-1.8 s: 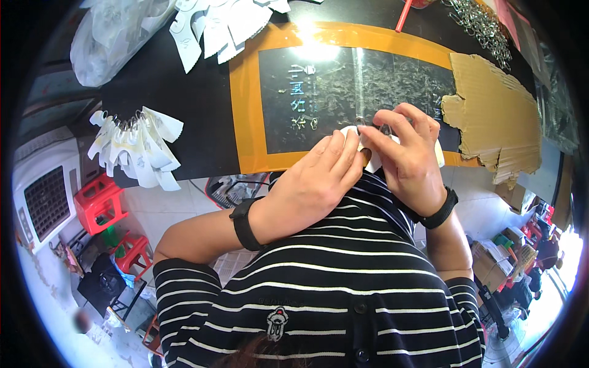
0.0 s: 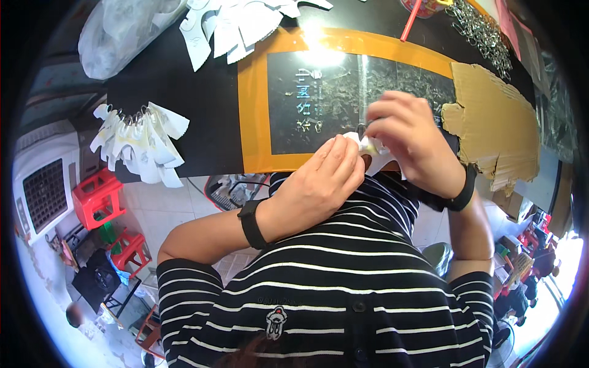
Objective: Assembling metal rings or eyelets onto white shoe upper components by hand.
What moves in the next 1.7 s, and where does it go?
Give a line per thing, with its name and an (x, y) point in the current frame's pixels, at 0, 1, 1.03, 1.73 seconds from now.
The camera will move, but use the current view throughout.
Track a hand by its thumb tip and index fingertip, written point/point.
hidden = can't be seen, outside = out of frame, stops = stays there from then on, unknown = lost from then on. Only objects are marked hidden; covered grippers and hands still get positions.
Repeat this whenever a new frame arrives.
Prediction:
right hand: (384, 143)/(374, 136) (367, 140)/(374, 139) (366, 140)/(373, 139) (366, 152)/(373, 150)

